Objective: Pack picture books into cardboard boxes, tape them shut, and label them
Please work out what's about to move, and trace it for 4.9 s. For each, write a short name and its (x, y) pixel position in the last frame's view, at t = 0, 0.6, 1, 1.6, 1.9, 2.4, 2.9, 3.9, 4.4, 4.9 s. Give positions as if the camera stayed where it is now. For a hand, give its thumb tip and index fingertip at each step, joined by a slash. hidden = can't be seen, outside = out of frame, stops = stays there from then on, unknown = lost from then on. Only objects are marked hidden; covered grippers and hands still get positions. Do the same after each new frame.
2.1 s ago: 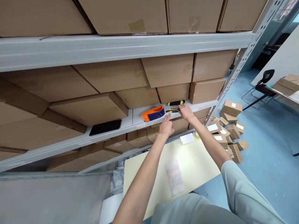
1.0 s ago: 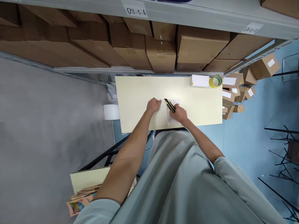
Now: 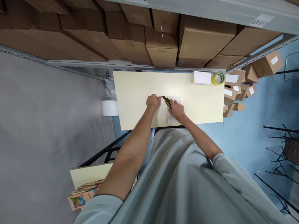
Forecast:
black and yellow utility knife: (168, 103) (167, 104) (168, 106) (168, 108) (168, 110) (167, 116) (167, 123) (191, 106) (239, 28) outside
left hand: (161, 97)/(158, 100) (161, 97)/(158, 100) (161, 97)/(158, 100) (162, 100)/(159, 101) (162, 101)/(159, 101) (163, 101)/(158, 101) (163, 101)/(158, 101) (164, 108)/(164, 108) (189, 87)/(190, 83) (226, 36)/(227, 30)
right hand: (171, 107)/(171, 103) (171, 107)/(169, 103) (172, 110)/(170, 107) (172, 113)/(170, 110) (171, 115)/(171, 112) (171, 121)/(170, 117) (172, 127)/(170, 126) (194, 113)/(194, 105) (244, 41)/(246, 25) outside

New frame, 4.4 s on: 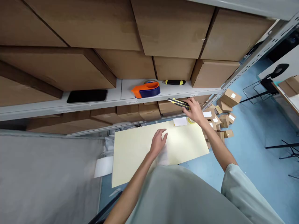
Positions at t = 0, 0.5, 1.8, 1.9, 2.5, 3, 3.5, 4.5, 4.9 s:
black and yellow utility knife: (179, 103) (176, 90) stops
foam-wrapped picture book: (163, 155) (163, 155) (162, 154) (163, 154) (171, 152) (170, 150) (162, 151) (154, 151) (152, 156)
left hand: (166, 134)/(167, 131) (171, 111)/(172, 107) (161, 160)/(160, 155) (161, 161)/(161, 155) (159, 154)/(158, 152) (164, 150)/(162, 152) (158, 153)/(158, 148) (148, 155)/(148, 152) (147, 158)/(149, 155)
right hand: (184, 108)/(182, 101) (181, 91)/(178, 87) (164, 152)/(167, 153) (165, 153)/(167, 153) (173, 150)/(175, 149) (173, 150)/(174, 148) (166, 150)/(167, 146) (160, 152)/(162, 150) (159, 158)/(161, 152)

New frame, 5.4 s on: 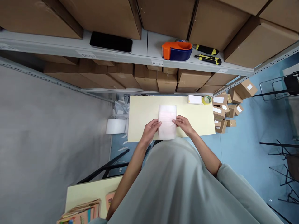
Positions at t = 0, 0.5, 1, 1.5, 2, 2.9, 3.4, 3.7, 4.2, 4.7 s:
foam-wrapped picture book: (167, 122) (164, 124) (162, 125) (156, 120) (152, 123) (138, 109) stops
left hand: (161, 122)/(162, 120) (158, 124)/(158, 124) (156, 125)/(157, 124) (156, 125)/(155, 124) (143, 122)/(146, 120) (133, 111)/(131, 109) (134, 111)/(133, 107) (122, 116)/(123, 114) (104, 179)/(109, 182) outside
right hand: (172, 121)/(173, 121) (169, 123)/(170, 122) (167, 123)/(167, 122) (154, 126)/(158, 123) (155, 123)/(159, 123) (144, 110)/(146, 107) (141, 111)/(143, 108) (145, 113)/(147, 111) (134, 144)/(134, 140) outside

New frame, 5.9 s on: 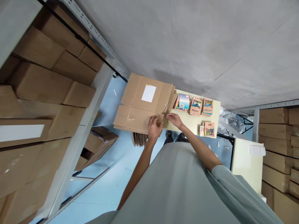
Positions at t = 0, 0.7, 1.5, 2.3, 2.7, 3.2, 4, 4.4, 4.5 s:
cardboard box with white label: (144, 105) (139, 103) (248, 117) (285, 209) (281, 203) (293, 205) (282, 202) (287, 206) (287, 205)
left hand: (162, 122)/(159, 118) (145, 126)/(144, 121) (243, 159)/(234, 151) (287, 188)/(282, 182) (283, 181)/(279, 177) (288, 182)/(282, 178) (291, 189)/(284, 181) (290, 193)/(289, 187) (290, 193)/(288, 187)
right hand: (166, 117)/(166, 117) (163, 115)/(166, 113) (247, 154)/(247, 148) (282, 223)/(277, 223) (280, 213)/(273, 213) outside outside/(286, 223) outside/(294, 221) outside/(295, 221)

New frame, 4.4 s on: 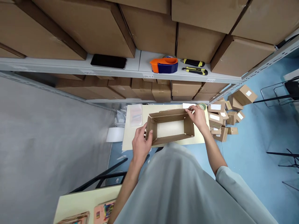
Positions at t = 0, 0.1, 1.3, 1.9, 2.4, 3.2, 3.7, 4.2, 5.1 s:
left hand: (151, 131)/(148, 123) (152, 131)/(149, 123) (163, 146)/(159, 146) (161, 128)/(152, 119) (162, 128)/(154, 121) (162, 127)/(156, 120) unknown
right hand: (186, 108)/(187, 109) (185, 107)/(187, 109) (187, 125)/(188, 116) (187, 124)/(187, 121) (188, 123)/(187, 121) (188, 124)/(188, 122) (190, 129)/(190, 128) (193, 124)/(193, 122) (185, 122)/(185, 121)

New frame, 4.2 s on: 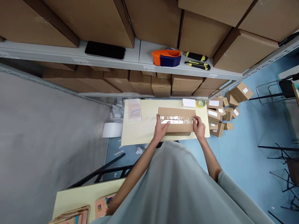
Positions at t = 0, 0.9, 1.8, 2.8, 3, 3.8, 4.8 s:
cardboard box with white label: (177, 121) (170, 119) (170, 121) (169, 123) stops
orange and blue tape dispenser: (167, 58) (167, 58) (167, 58) (167, 58) (167, 58) (163, 58) (173, 122)
left hand: (169, 121)/(161, 112) (163, 119)/(154, 110) (161, 121)/(154, 114) (161, 124)/(159, 117) (161, 123)/(158, 116) (161, 123)/(158, 116) (162, 123)/(165, 119)
right hand: (194, 119)/(193, 118) (186, 117)/(185, 116) (185, 119)/(184, 116) (184, 110)/(184, 107) (176, 87)/(179, 80) (161, 65)/(168, 61) (174, 127)/(178, 125)

